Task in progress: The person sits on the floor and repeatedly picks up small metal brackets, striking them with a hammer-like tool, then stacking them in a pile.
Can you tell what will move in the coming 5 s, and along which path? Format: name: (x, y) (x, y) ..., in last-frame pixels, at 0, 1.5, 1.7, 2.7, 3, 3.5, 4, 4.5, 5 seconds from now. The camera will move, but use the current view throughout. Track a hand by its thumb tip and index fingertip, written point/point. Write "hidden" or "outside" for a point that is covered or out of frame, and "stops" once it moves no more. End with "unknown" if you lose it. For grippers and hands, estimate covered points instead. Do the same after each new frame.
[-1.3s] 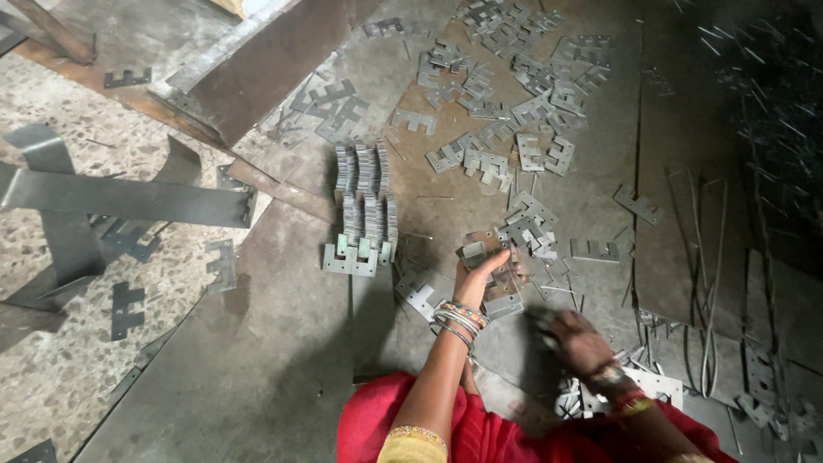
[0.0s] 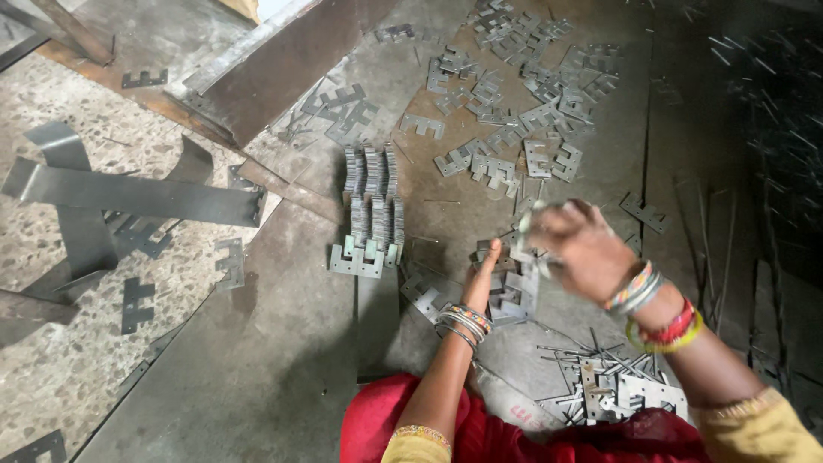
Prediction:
bunch of E-shaped metal plates: (505, 277) (480, 258) (481, 258) (497, 269) (494, 270) (491, 271) (492, 273) (501, 275) (500, 277)
rusty E-shaped metal plate: hidden (527, 261) (527, 261) (527, 261) (527, 261) (527, 261) (492, 255) (460, 248) (471, 248)
left hand: (497, 246)/(501, 248) (493, 244)/(478, 237) (494, 244)/(485, 241) (512, 256)/(516, 253) (502, 248)/(499, 244) (494, 247)/(502, 247) (500, 249)/(496, 247) (500, 250)/(506, 254) (516, 262)/(513, 259)
right hand: (554, 265)/(533, 243) (576, 288)/(570, 275) (553, 293)/(550, 276) (543, 301)/(553, 282) (547, 315)/(548, 305) (547, 272)/(549, 259) (548, 291)/(554, 278) (558, 257)/(574, 241) (585, 283)/(582, 271)

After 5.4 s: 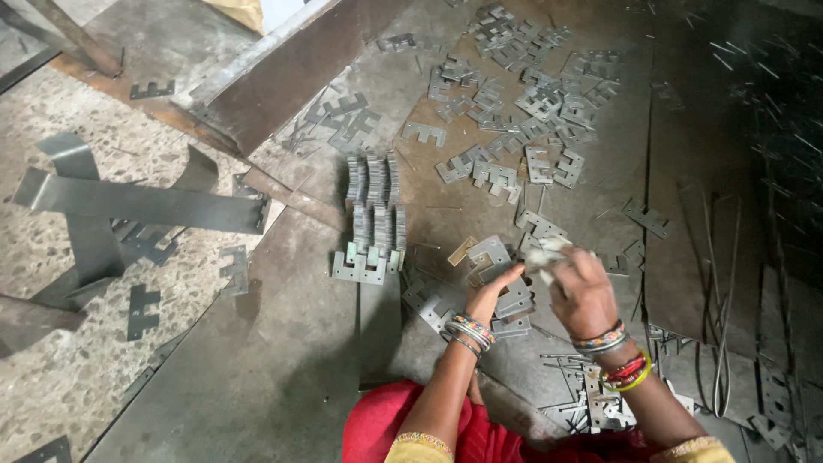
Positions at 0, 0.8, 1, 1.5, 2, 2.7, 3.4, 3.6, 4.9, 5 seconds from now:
bunch of E-shaped metal plates: (502, 283) (545, 345) (551, 366) (535, 352) (532, 345) (524, 349) (508, 335) (502, 332) (370, 259) (370, 257)
left hand: (513, 265)/(513, 263) (516, 356)/(528, 314) (518, 369)/(540, 334) (526, 328)/(502, 308) (497, 286)/(506, 287) (527, 308)/(493, 273) (379, 278)/(341, 234) (376, 268)/(340, 225) (323, 231)/(326, 216) (329, 231)/(332, 215)
right hand: (553, 284)/(549, 268) (537, 374)/(571, 338) (535, 389)/(572, 335) (528, 372)/(558, 334) (518, 362)/(566, 310) (518, 364)/(536, 323) (511, 366)/(527, 319) (497, 355)/(514, 323) (380, 296)/(415, 235) (383, 292)/(413, 240)

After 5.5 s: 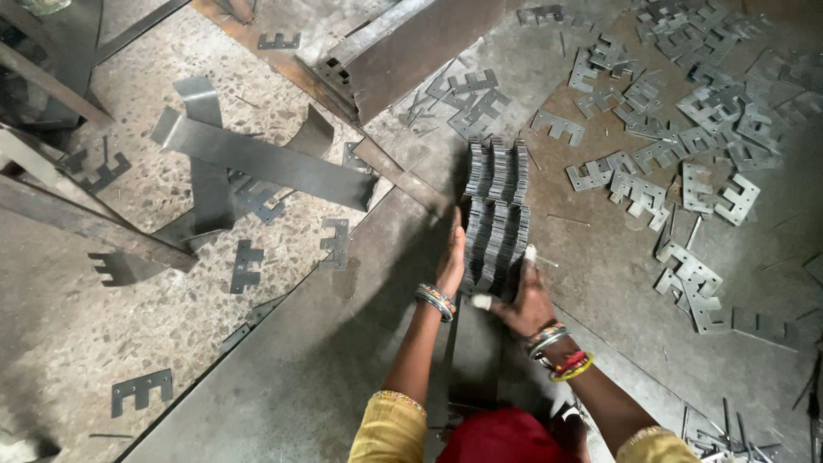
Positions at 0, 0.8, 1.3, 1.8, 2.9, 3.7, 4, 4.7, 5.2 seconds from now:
bunch of E-shaped metal plates: (491, 268) (491, 266) (591, 302) stops
left hand: (459, 226)/(455, 205) (468, 187)/(463, 174) (408, 312)/(411, 289) (444, 400)/(449, 372) outside outside outside/(787, 460) outside outside
right hand: (487, 299)/(530, 250) (497, 234)/(530, 203) (572, 369)/(580, 338) outside outside outside outside outside outside

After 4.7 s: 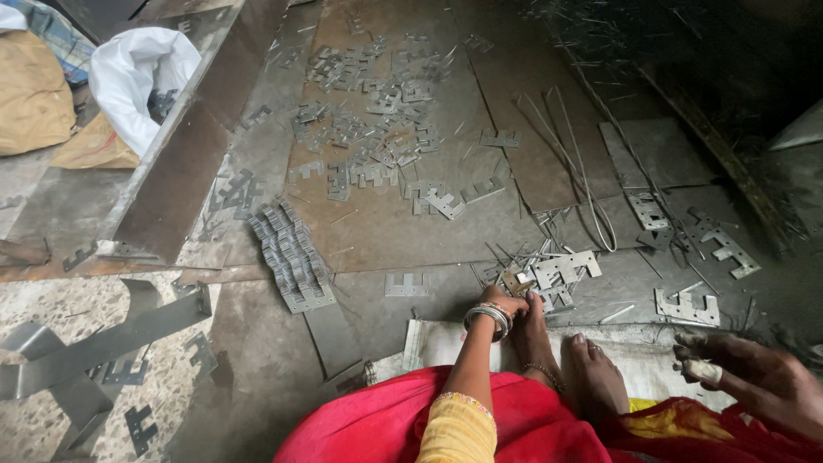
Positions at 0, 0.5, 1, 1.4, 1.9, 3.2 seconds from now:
left hand: (525, 307)/(512, 309) (525, 306)/(512, 306) (525, 310)/(509, 308) (526, 308)/(507, 312) (514, 298)/(492, 313) (434, 300)/(436, 309)
right hand: (705, 371)/(698, 346) (707, 371)/(703, 342) (701, 361)/(701, 335) (705, 367)/(699, 334) (696, 364)/(692, 339) (601, 363)/(587, 339)

